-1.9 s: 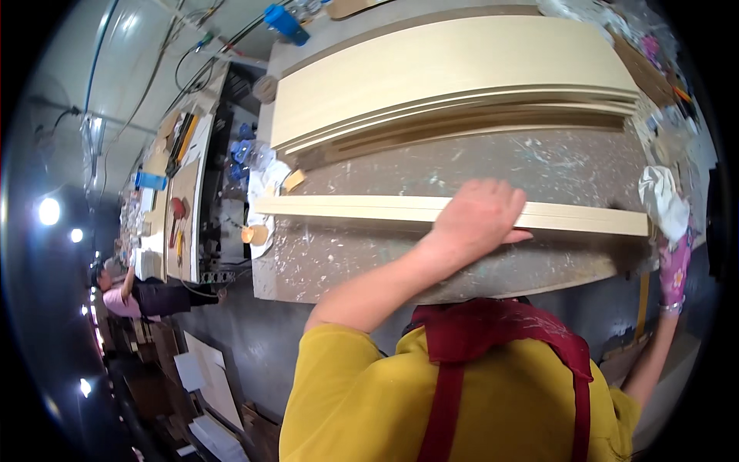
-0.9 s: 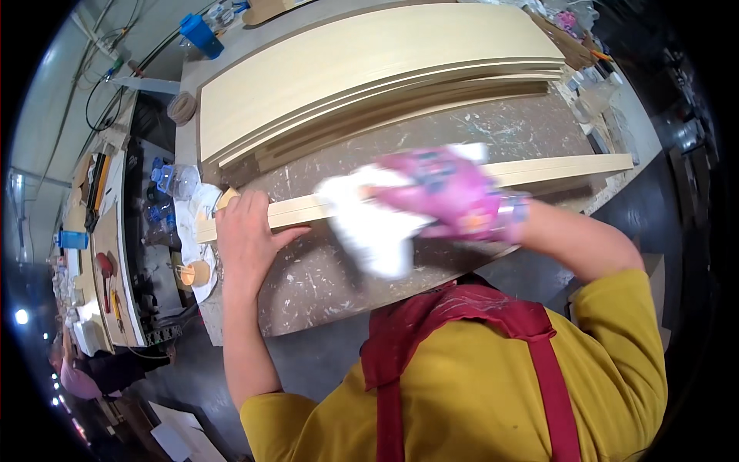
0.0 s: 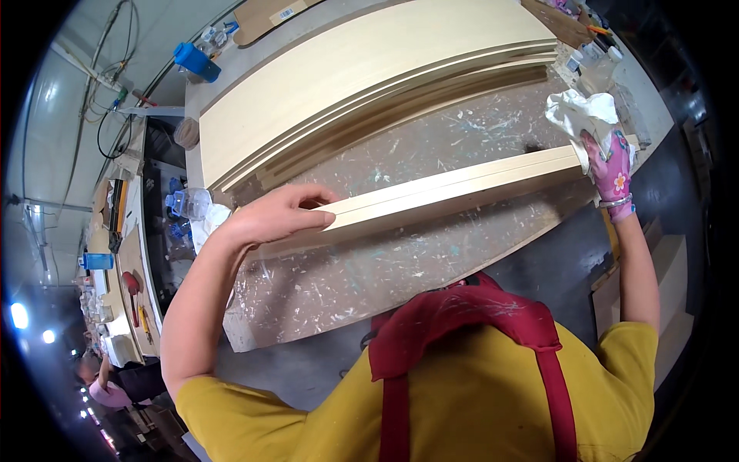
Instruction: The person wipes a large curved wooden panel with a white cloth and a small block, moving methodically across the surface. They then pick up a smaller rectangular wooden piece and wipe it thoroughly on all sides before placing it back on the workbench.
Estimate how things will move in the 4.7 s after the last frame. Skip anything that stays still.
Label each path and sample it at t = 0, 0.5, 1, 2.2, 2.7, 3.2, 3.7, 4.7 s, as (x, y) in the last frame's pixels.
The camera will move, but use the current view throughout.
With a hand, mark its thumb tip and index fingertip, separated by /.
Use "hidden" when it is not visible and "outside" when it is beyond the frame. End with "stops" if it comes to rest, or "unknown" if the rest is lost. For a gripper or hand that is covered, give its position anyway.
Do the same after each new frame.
white wiping cloth: (583, 118) (582, 117) (471, 164) (592, 128) (596, 135) (606, 150) (646, 69) (639, 124)
pair of long pale wooden boards: (427, 199) (428, 200) (498, 180) (518, 166) (562, 157) (582, 150) stops
clear plastic bottle with white cap: (598, 72) (598, 72) (598, 72) (598, 72) (598, 72) (598, 72) (598, 72) (622, 100)
left hand: (333, 217)/(339, 209) (342, 219)/(348, 204) (426, 215)/(415, 180) (446, 208)/(427, 186) (530, 182)/(533, 142) (573, 188)/(560, 133) (586, 78)/(573, 57) (609, 100)/(620, 82)
right hand: (588, 137)/(593, 124) (587, 134)/(593, 124) (473, 195)/(486, 149) (600, 133)/(584, 134) (609, 136)/(591, 127) (618, 151)/(604, 138) (651, 76)/(640, 72) (650, 124)/(644, 108)

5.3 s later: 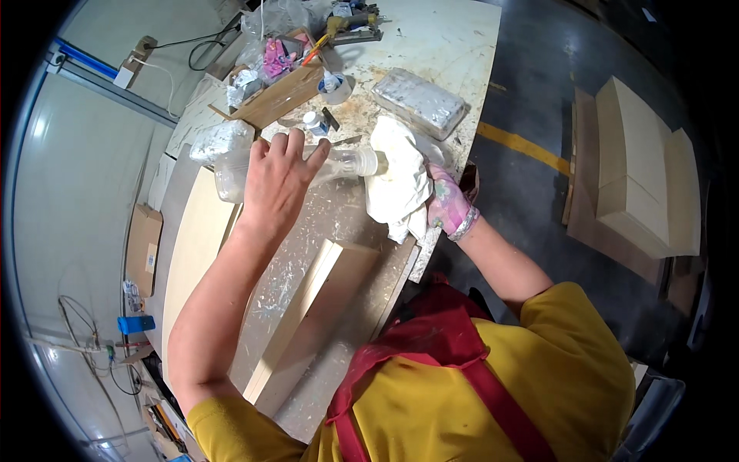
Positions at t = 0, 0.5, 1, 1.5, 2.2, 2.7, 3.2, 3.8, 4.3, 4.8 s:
white wiping cloth: (400, 179) (404, 187) (403, 188) (398, 170) (428, 166) (350, 207) (376, 229) (322, 221) (324, 242) (429, 189)
clear plastic bottle with white cap: (294, 165) (299, 166) (303, 166) (327, 159) (321, 140) stops
left hand: (293, 173)/(323, 143) (305, 164)/(330, 144) (301, 164)/(330, 144) (325, 170)/(341, 137) (283, 226)/(275, 206) (316, 322)/(292, 314) (316, 315)/(292, 313) (313, 320)/(290, 317) (306, 324)/(285, 320) (300, 347)/(279, 329)
right hand: (416, 158)/(394, 153) (416, 165)/(396, 161) (414, 163)/(393, 161) (416, 146)/(398, 141) (439, 164)/(425, 159) (359, 210)/(353, 204) (367, 205)/(360, 199) (340, 241)/(334, 230) (356, 246)/(346, 243) (454, 175)/(433, 169)

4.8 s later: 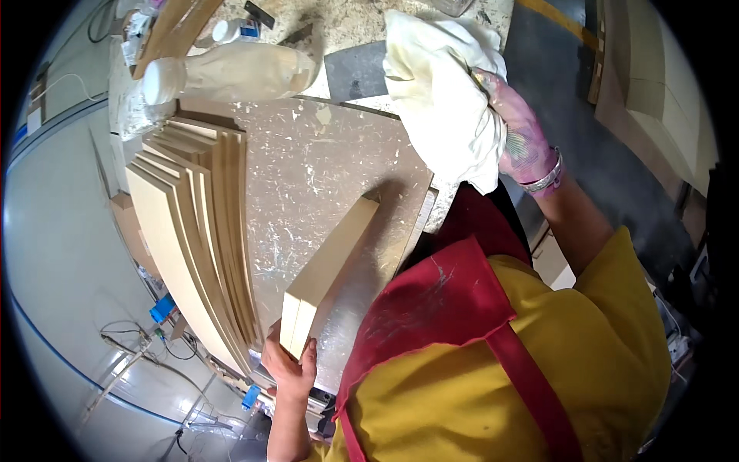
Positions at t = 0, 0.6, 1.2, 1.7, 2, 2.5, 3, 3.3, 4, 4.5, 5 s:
white wiping cloth: (447, 102) (394, 132) (291, 240) (286, 302) (274, 381) (281, 386) (258, 399) (287, 404) (261, 387) (260, 388) (266, 370)
pair of long pale wooden boards: (314, 306) (322, 308) (291, 355) (298, 366) (289, 376) (289, 362) (289, 368) (297, 363) (285, 390) (286, 390) (290, 372)
left hand: (311, 340)/(283, 325) (317, 347)/(288, 327) (326, 322)/(297, 311) (294, 384)/(279, 387) (286, 375)/(270, 380) (293, 370)/(287, 364) (293, 375)/(282, 365) (293, 369)/(285, 362) (285, 393)/(278, 384) (276, 404)/(262, 406) (288, 384)/(284, 384)
right hand: (489, 80)/(450, 68) (443, 186)/(417, 156) (343, 287)/(318, 250) (345, 289)/(274, 302) (289, 373)/(270, 378) (293, 381)/(275, 385) (259, 402)/(260, 389) (291, 395)/(283, 406) (268, 392)/(261, 376) (263, 393)/(261, 376) (266, 372)/(266, 362)

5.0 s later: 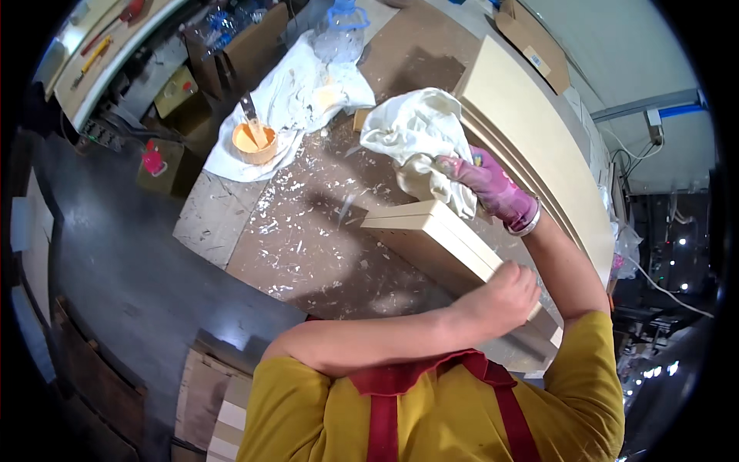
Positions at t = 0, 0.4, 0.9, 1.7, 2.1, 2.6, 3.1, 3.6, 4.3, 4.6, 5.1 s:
white wiping cloth: (421, 144) (377, 151) (348, 230) (332, 284) (231, 265) (339, 296) (314, 288) (294, 330) (303, 345) (326, 367) (333, 364)
pair of long pale wooden boards: (471, 268) (479, 290) (483, 276) (493, 337) (459, 340) (454, 360) (467, 347) (455, 365) (429, 387) (426, 385) (433, 382)
left hand: (516, 306)/(512, 292) (514, 309)/(511, 293) (520, 299)/(515, 292) (433, 331)/(441, 317) (243, 271)/(217, 255) (362, 308)/(351, 303) (323, 323)/(313, 306) (319, 368)/(312, 349) (332, 330)/(322, 314) (323, 327)/(342, 330) (328, 327)/(345, 326)
right hand: (442, 164)/(427, 154) (398, 170)/(391, 163) (376, 214)/(364, 222) (512, 363)/(502, 270) (458, 352)/(465, 313) (456, 372)/(460, 342) (394, 363)/(395, 341) (411, 396)/(381, 379) (447, 393)/(435, 374) (431, 415)/(429, 374) (438, 401)/(441, 373)

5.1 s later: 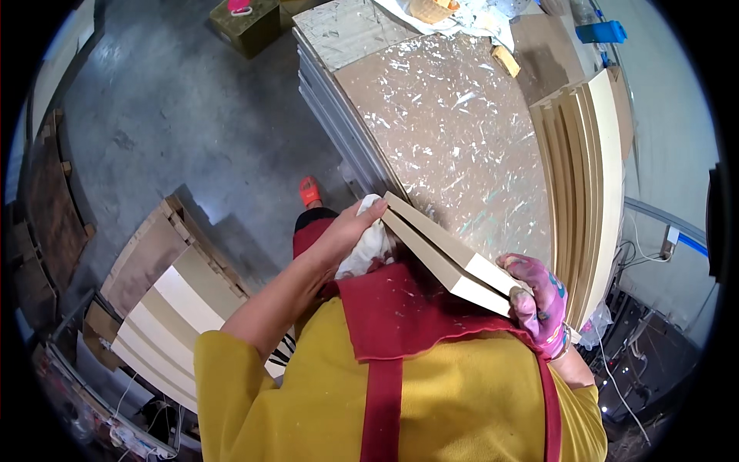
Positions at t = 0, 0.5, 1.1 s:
white wiping cloth: (367, 240) (357, 211) (352, 208)
left hand: (383, 198)/(392, 210) (352, 166)/(364, 171) (385, 233)/(387, 214)

